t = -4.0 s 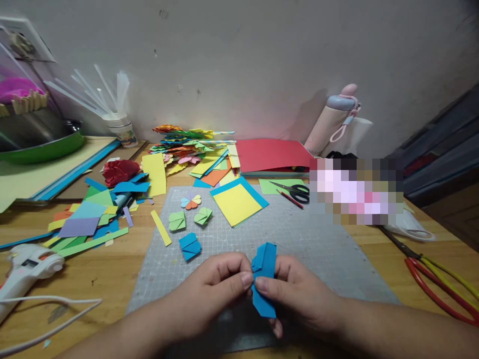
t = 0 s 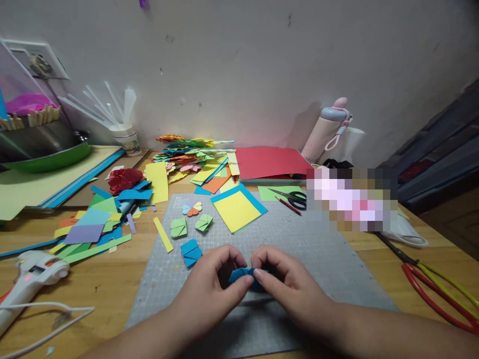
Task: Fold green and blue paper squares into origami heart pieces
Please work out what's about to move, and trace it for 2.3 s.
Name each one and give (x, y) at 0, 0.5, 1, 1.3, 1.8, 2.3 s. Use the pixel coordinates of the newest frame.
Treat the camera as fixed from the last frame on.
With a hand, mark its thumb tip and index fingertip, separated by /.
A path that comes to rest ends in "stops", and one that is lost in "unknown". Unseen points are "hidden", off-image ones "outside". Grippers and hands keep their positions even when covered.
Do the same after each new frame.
left hand: (251, 275)/(244, 272) (249, 272)/(244, 279) (246, 271)/(245, 267) (253, 273)/(245, 275) (257, 279)/(244, 290) (245, 276)/(249, 274)
right hand: (255, 271)/(258, 276) (255, 278)/(260, 284) (260, 275)/(264, 279) (257, 275)/(260, 277) (255, 282)/(260, 283) (261, 279)/(266, 283)

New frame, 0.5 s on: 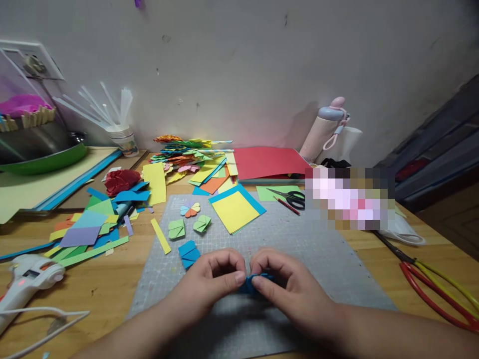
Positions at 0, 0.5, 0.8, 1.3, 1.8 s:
left hand: (247, 273)/(242, 280) (244, 272)/(243, 269) (251, 275)/(243, 276) (255, 280)/(242, 291) (243, 278)/(247, 275)

